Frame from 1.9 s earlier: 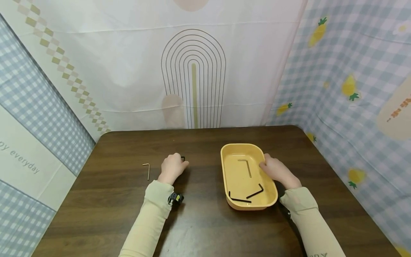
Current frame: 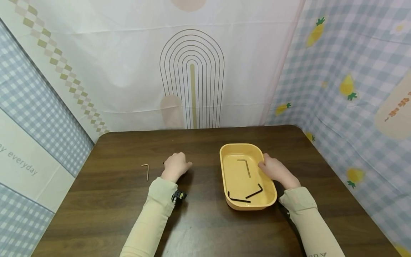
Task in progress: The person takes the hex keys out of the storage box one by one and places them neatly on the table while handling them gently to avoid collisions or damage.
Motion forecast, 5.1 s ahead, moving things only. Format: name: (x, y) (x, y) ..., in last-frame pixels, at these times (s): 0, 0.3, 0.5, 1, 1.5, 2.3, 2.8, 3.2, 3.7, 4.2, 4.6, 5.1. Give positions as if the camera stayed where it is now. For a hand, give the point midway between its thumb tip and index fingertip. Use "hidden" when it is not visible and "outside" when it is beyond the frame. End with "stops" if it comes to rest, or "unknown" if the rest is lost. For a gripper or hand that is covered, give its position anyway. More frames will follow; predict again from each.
black hex key: (238, 200) (238, 200) (238, 200) (238, 200) (238, 200) (238, 200) (238, 200) (242, 201) (241, 196) (237, 185) stops
left hand: (189, 165) (198, 160) (202, 157) (220, 159) (235, 170) (233, 187) (235, 196) (236, 196) (234, 189) (235, 176) (239, 179) (239, 180)

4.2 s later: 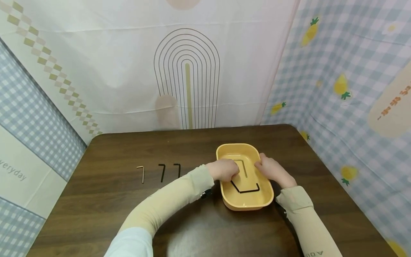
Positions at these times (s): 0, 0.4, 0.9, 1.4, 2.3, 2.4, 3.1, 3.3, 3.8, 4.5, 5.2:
black hex key: (234, 186) (237, 188) (235, 188) (242, 175) (243, 162) (241, 157) (215, 146) (208, 148) (201, 157) (199, 163) (198, 162)
left hand: (232, 176) (236, 179) (236, 180) (236, 178) (240, 168) (238, 163) (211, 156) (205, 159) (199, 168) (201, 174) (202, 175)

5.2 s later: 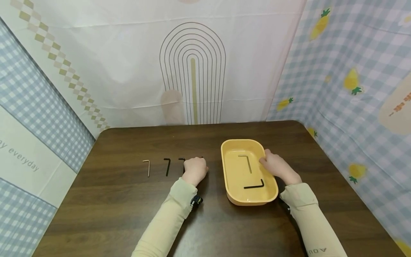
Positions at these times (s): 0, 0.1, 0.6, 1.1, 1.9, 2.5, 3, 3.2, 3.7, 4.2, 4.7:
left hand: (206, 170) (206, 171) (202, 169) (202, 166) (204, 168) (226, 155) (250, 167) (255, 176) (257, 186) stops

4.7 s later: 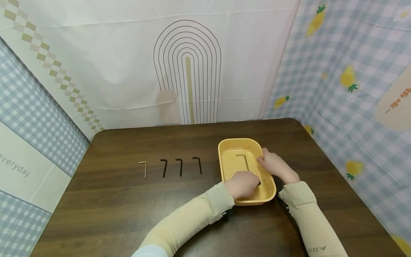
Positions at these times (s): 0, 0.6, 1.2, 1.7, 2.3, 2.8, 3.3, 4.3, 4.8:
black hex key: (259, 183) (259, 177) (260, 170) (255, 163) (222, 136) (213, 144) (213, 147) (213, 155) (212, 154)
left hand: (254, 187) (253, 189) (257, 179) (251, 169) (221, 146) (213, 151) (215, 159) (217, 163) (216, 164)

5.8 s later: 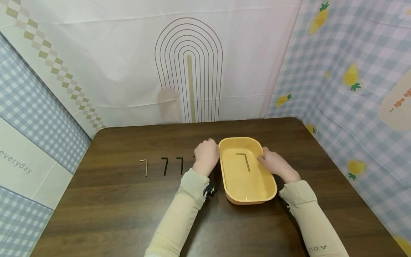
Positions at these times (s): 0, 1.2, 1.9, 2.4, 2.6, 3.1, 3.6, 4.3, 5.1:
silver hex key: (247, 160) hidden hidden hidden hidden hidden hidden hidden (154, 127)
left hand: (217, 147) (255, 157) (254, 160) (252, 164) (251, 164) (252, 164) (255, 159) (244, 146) (153, 135)

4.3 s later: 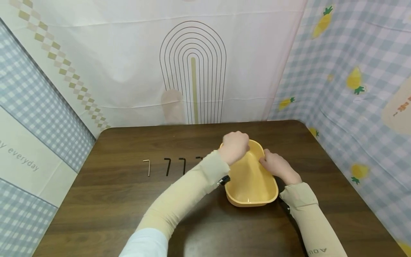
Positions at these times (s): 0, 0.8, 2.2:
silver hex key: hidden (158, 128) (133, 158)
left hand: (246, 147) (157, 135) (133, 167)

